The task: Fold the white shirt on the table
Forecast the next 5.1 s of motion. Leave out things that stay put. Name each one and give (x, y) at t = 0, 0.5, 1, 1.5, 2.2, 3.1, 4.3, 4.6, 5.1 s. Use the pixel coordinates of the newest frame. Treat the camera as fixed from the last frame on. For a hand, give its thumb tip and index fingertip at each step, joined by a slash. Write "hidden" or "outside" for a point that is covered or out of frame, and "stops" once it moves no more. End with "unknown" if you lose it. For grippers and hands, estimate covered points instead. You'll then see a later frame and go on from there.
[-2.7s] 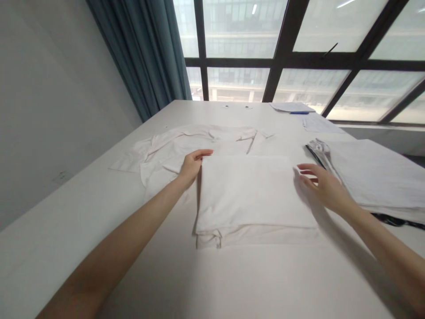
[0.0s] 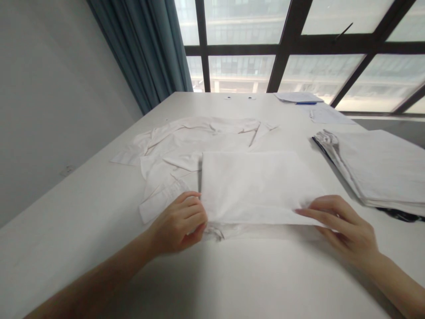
left hand: (203, 219)/(203, 229) (199, 230)/(199, 238) (204, 221)/(203, 226) (200, 202)/(200, 202) (202, 203)/(208, 200) (214, 228)/(208, 235) (204, 229)/(236, 241) (200, 230)/(235, 243) (212, 242)/(237, 246)
right hand: (316, 218)/(297, 213) (297, 234)/(293, 239) (300, 228)/(288, 221) (298, 226)/(286, 220) (298, 238)/(294, 245) (292, 235)/(289, 240) (302, 213)/(292, 207) (299, 215)/(291, 205) (285, 243)/(282, 243)

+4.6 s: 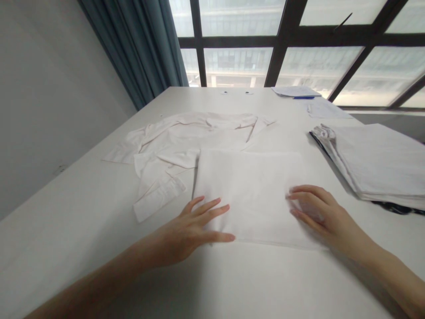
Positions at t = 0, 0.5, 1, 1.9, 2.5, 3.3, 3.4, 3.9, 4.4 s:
folded white shirt: (252, 193) (252, 192) (253, 194) (252, 200) (252, 206) (253, 209) (253, 208) (258, 216) (259, 215)
left hand: (197, 228)/(232, 241) (208, 240)/(233, 244) (215, 239)/(233, 240) (218, 243)/(231, 237) (221, 259)/(233, 224) (197, 172)/(212, 162) (199, 171)/(212, 162) (207, 182)/(220, 169) (201, 172)/(214, 169)
right hand: (296, 211)/(288, 201) (282, 240)/(279, 240) (285, 243)/(284, 250) (279, 236)/(263, 224) (250, 205)/(240, 191) unknown

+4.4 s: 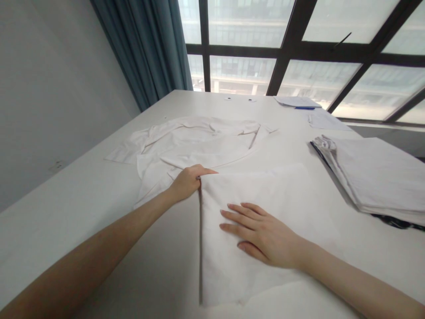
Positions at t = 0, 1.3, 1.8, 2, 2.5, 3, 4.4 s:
folded white shirt: (262, 223) (264, 223) (264, 223) (264, 224) (265, 224) (264, 226) (270, 234)
left hand: (204, 177)/(217, 174) (226, 194)/(233, 172) (225, 194)/(237, 177) (225, 195)/(235, 178) (225, 197)/(241, 186) (223, 198)/(237, 186) (215, 177)/(219, 173)
right hand: (239, 246)/(221, 228) (302, 162)/(300, 159) (294, 167)/(292, 161) (294, 168)/(295, 165) (295, 168)/(293, 162) (264, 191)/(258, 174) (249, 201)/(242, 182)

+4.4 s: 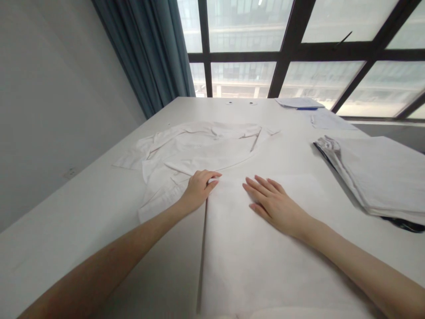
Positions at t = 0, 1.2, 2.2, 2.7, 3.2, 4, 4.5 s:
folded white shirt: (272, 237) (275, 243) (277, 247) (278, 250) (272, 247) (259, 249) (252, 246)
left hand: (216, 181)/(221, 177) (218, 182)/(220, 175) (223, 184)/(224, 190) (228, 194)/(228, 189) (227, 190)/(221, 188) (235, 197)/(220, 194) (231, 194)/(216, 191)
right hand: (251, 204)/(243, 185) (265, 187)/(265, 181) (257, 194)/(262, 190) (256, 199)/(262, 195) (257, 193)/(273, 194) (258, 190)/(274, 194) (265, 184)/(281, 193)

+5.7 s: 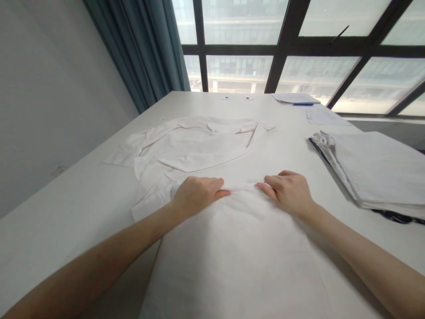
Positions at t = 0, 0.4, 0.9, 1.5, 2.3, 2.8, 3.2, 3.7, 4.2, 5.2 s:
folded white shirt: (237, 247) (231, 249) (228, 249) (227, 245) (241, 240) (245, 237) (248, 229) (249, 228) (252, 225) (244, 219)
left hand: (231, 194)/(215, 191) (234, 197)/(219, 196) (233, 194)/(219, 195) (229, 188)/(210, 193) (214, 174)/(198, 188) (201, 166)/(199, 181) (203, 165)/(204, 164) (199, 161)/(204, 163) (203, 168)/(205, 163) (217, 187)/(226, 176)
right hand: (258, 183)/(271, 192) (255, 191)/(268, 199) (247, 194)/(255, 195) (254, 188)/(267, 195) (267, 179)/(279, 190) (274, 172)/(284, 185) (281, 166)/(293, 181) (281, 164)/(291, 179) (286, 158)/(290, 172) (253, 194)/(242, 178)

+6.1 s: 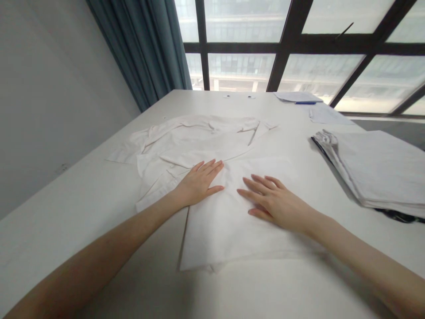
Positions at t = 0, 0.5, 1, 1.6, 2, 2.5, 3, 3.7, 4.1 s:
folded white shirt: (244, 208) (244, 208) (246, 207) (246, 207) (246, 207) (246, 208) (246, 211) (246, 216) (246, 217)
left hand: (223, 186)/(223, 165) (224, 191)/(225, 173) (222, 278)/(240, 240) (217, 257)/(227, 257) (219, 261)/(227, 265) (218, 262)/(242, 256) (219, 240)/(232, 226) (220, 239)/(232, 217) (242, 201)/(245, 179)
right hand: (250, 210)/(240, 191) (257, 260)/(237, 228) (288, 188)/(281, 186) (296, 182)/(295, 171) (298, 184)/(298, 179) (288, 195)/(283, 176) (276, 259)/(253, 209) (271, 229)/(254, 218) (262, 175)/(252, 165)

